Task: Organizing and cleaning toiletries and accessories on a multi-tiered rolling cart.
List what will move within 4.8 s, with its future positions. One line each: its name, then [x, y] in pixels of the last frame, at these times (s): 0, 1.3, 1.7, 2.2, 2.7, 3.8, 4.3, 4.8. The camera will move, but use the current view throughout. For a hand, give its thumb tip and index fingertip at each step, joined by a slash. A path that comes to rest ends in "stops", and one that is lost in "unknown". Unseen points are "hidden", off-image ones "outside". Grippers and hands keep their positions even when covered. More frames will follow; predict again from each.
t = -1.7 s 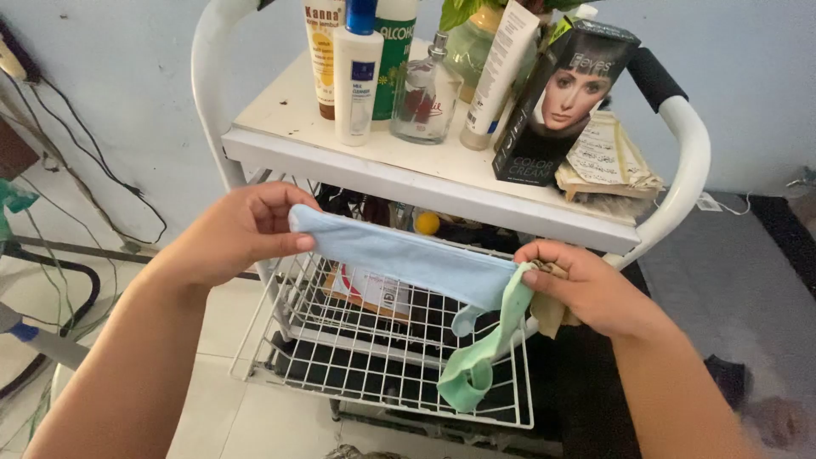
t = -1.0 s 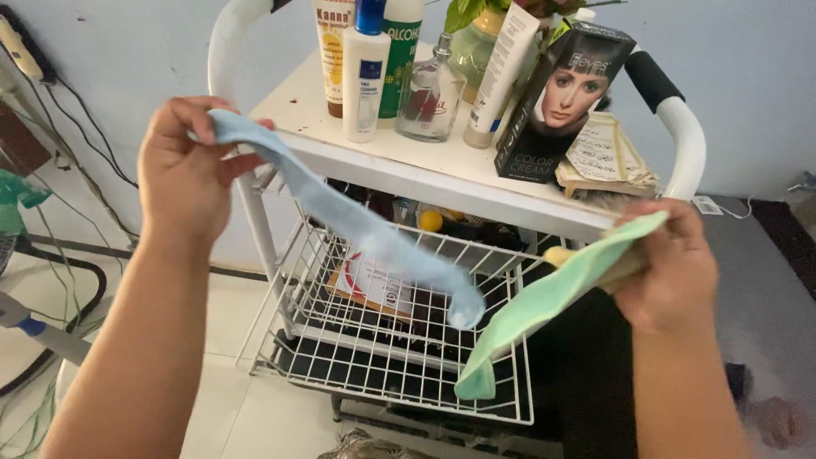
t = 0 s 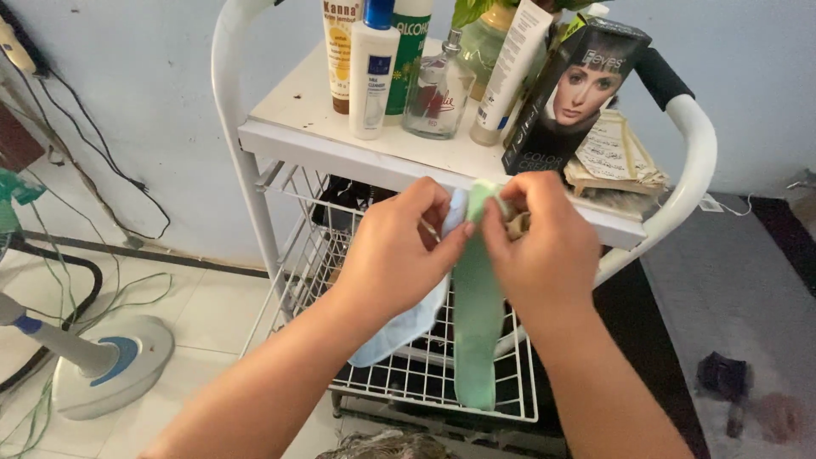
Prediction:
light blue fabric headband: [414, 319] [461, 317] [435, 325] [412, 331] [406, 301] [444, 302] [462, 289] [503, 201]
mint green fabric headband: [477, 300] [451, 232] [441, 202] [445, 179] [426, 156] [373, 224] [435, 265] [487, 258]
yellow cleaning cloth: [516, 226] [551, 289] [446, 347] [456, 342] [458, 331] [485, 370] [539, 305] [538, 285]
left hand: [469, 230]/[444, 218] [468, 141]/[464, 116] [456, 69]/[452, 41] [439, 3]/[458, 26] outside outside [461, 127]/[447, 100] [452, 243]/[510, 190]
right hand: [484, 204]/[509, 194] [624, 236]/[587, 250] [425, 334]/[425, 319] [439, 318]/[442, 260] [441, 308]/[436, 276] [450, 342]/[441, 295] [524, 232]/[507, 203] [545, 206]/[512, 203]

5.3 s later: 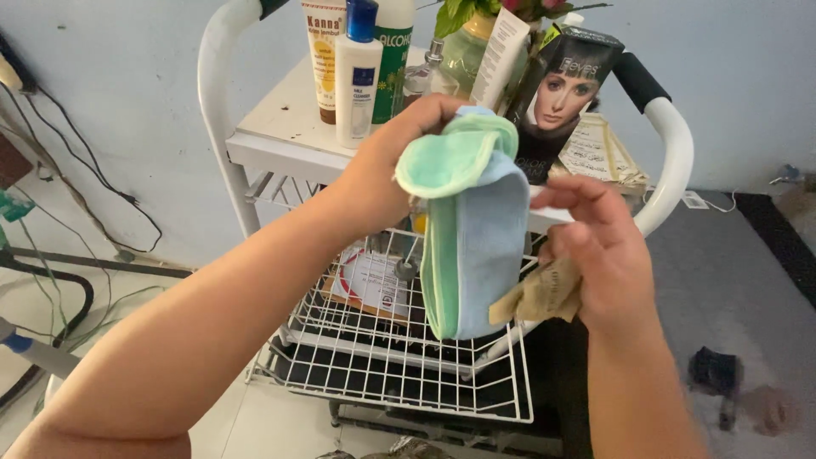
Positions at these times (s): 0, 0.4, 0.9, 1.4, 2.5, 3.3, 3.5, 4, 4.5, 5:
light blue fabric headband: [491, 249] [510, 271] [580, 123] [631, 18] [645, 95] [630, 90] [624, 89] [643, 92] [632, 93] [632, 93]
mint green fabric headband: [449, 179] [496, 200] [573, 120] [628, 63] [639, 133] [651, 161] [615, 114] [652, 78] stops
yellow cleaning cloth: [542, 293] [538, 310] [624, 166] [704, 33] [603, 165] [603, 165] [603, 165] [603, 165] [600, 158] [620, 220]
left hand: [472, 177]/[483, 124] [504, 201]/[501, 120] [429, 217]/[434, 142] [391, 248]/[397, 181] [390, 258]/[398, 191] [393, 262]/[400, 199] [394, 263]/[401, 202] [397, 274]/[406, 213] [381, 299]/[369, 305] [380, 329]/[380, 311]
right hand: [575, 219]/[558, 182] [526, 229]/[529, 198] unknown

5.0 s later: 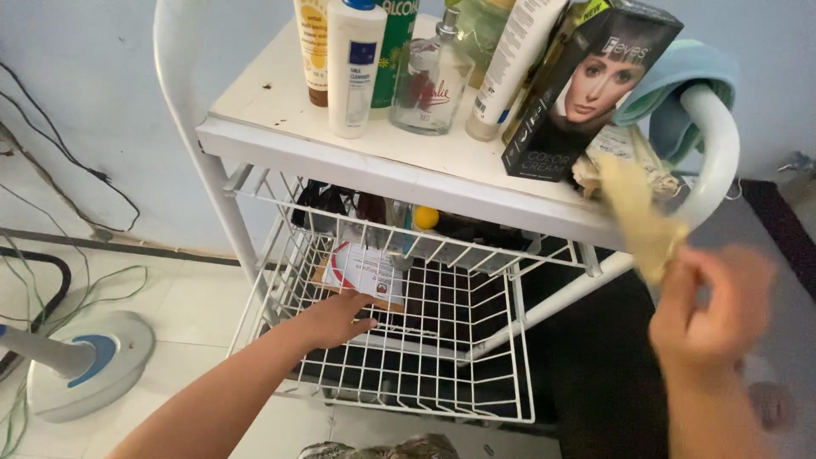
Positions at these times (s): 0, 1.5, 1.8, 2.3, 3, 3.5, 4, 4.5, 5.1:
yellow cleaning cloth: [637, 217] [489, 382] [465, 344] [387, 325] [422, 329] [483, 259] [430, 273] [425, 290] [419, 275]
small gray plastic cap: [402, 261] [421, 300] [410, 341] [394, 327] [371, 308] [345, 220] [342, 255] [359, 286] [333, 261]
left hand: [372, 323]/[372, 303] [417, 301]/[412, 291] [414, 329]/[422, 330] [354, 303]/[388, 306] [378, 312]/[401, 310] [390, 273]/[399, 212] [385, 283]/[395, 227] [392, 311]/[408, 268] [379, 300]/[380, 251]
right hand: [677, 261]/[684, 265] [513, 345]/[501, 346] [485, 323]/[468, 318] [374, 357]/[366, 334] [418, 311]/[417, 309] [495, 267]/[493, 245] [411, 283]/[407, 254] [414, 286]/[414, 281] [407, 288]/[423, 255]

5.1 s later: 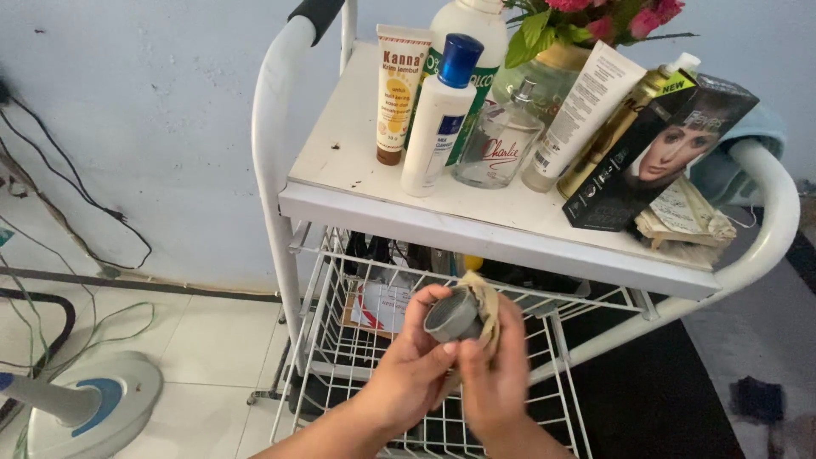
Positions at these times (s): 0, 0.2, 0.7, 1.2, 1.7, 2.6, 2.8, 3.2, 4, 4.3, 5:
yellow cleaning cloth: [482, 312] [467, 314] [479, 350] [448, 397] [523, 452] [642, 300] [735, 175] [732, 205] [540, 370] [546, 401] [523, 385]
small gray plastic cap: [453, 316] [449, 305] [426, 321] [422, 388] [486, 401] [498, 424] stops
black hair color box: [658, 153] [658, 153] [658, 153] [658, 153] [658, 153] [658, 153] [658, 153] [657, 163] [497, 379] [497, 352] [502, 336]
left hand: [459, 343]/[452, 292] [448, 339]/[448, 303] [413, 326]/[422, 314] [406, 396]/[407, 399] [390, 431]/[388, 406] [389, 425]/[390, 398] [389, 425]/[391, 397] [385, 420]/[388, 394] stops
right hand: [493, 332]/[499, 297] [468, 318]/[469, 289] [492, 302]/[486, 312] [423, 405]/[426, 369] [488, 415]/[495, 395] [618, 257]/[627, 236] [712, 143]/[765, 109] [703, 157]/[748, 121] [508, 395]/[486, 345] [508, 358]/[511, 332] [502, 349]/[525, 336]

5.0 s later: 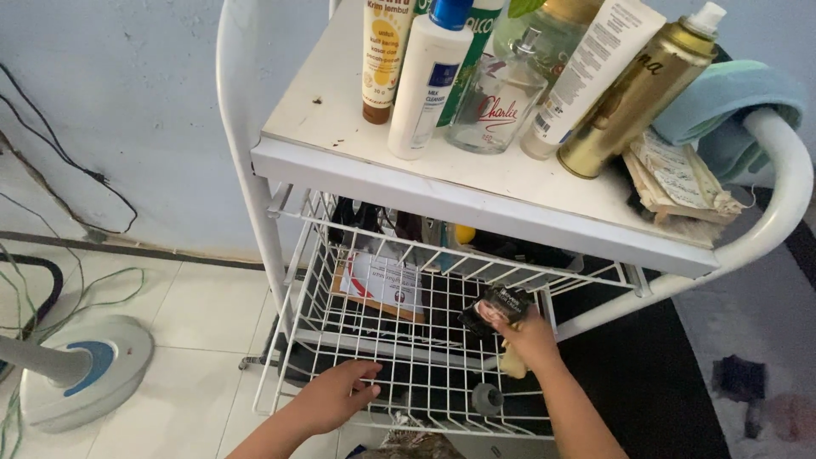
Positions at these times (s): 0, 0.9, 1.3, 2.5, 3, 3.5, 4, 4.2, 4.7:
yellow cleaning cloth: [514, 361] [487, 334] [486, 330] [645, 165] [555, 379] [437, 428] [468, 358] [465, 350] [472, 366]
black hair color box: [495, 312] [479, 302] [478, 304] [492, 310] stops
gold hairspray can: [635, 97] [635, 97] [635, 97] [645, 97] [538, 323] [424, 337] [462, 307] [454, 304] [461, 302]
left hand: [377, 390]/[378, 367] [378, 396]/[379, 373] [379, 395]/[381, 374] [384, 389]/[392, 366] [401, 376]/[413, 328] [423, 393]/[409, 341] [427, 393]/[415, 327] [413, 365]/[397, 306] [411, 361]/[397, 305]
right hand: [494, 325]/[517, 312] [494, 297]/[498, 297] [498, 298]/[504, 286] [641, 93]/[721, 37] [551, 364]/[642, 296] [417, 376]/[441, 334] [450, 317]/[469, 310] [444, 310]/[475, 294] [456, 315]/[490, 297]

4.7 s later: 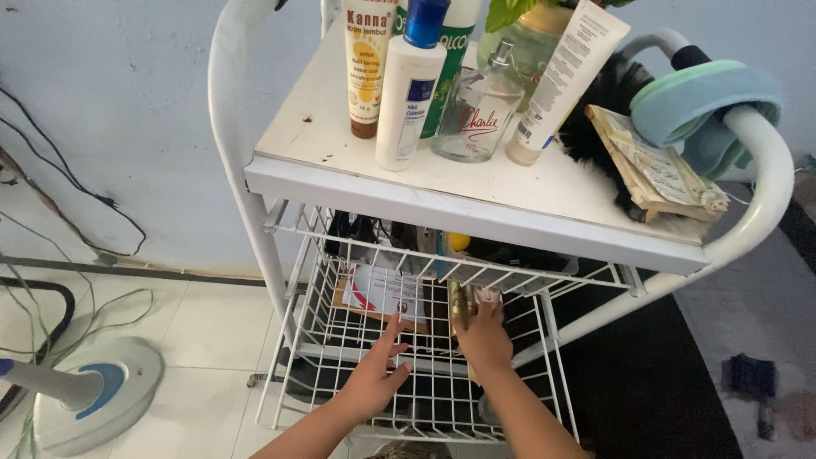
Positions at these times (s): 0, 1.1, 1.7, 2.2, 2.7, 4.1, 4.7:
yellow cleaning cloth: [473, 370] hidden hidden hidden [658, 328] [412, 418] [396, 391]
alcohol bottle with green label: [453, 54] hidden hidden hidden [595, 267] [364, 360] [361, 327]
left hand: [409, 365]/[394, 310] [417, 411]/[419, 339] [394, 408]/[394, 348] [397, 408]/[398, 354] [394, 407]/[400, 358] [362, 376]/[339, 336] [332, 375]/[313, 323]

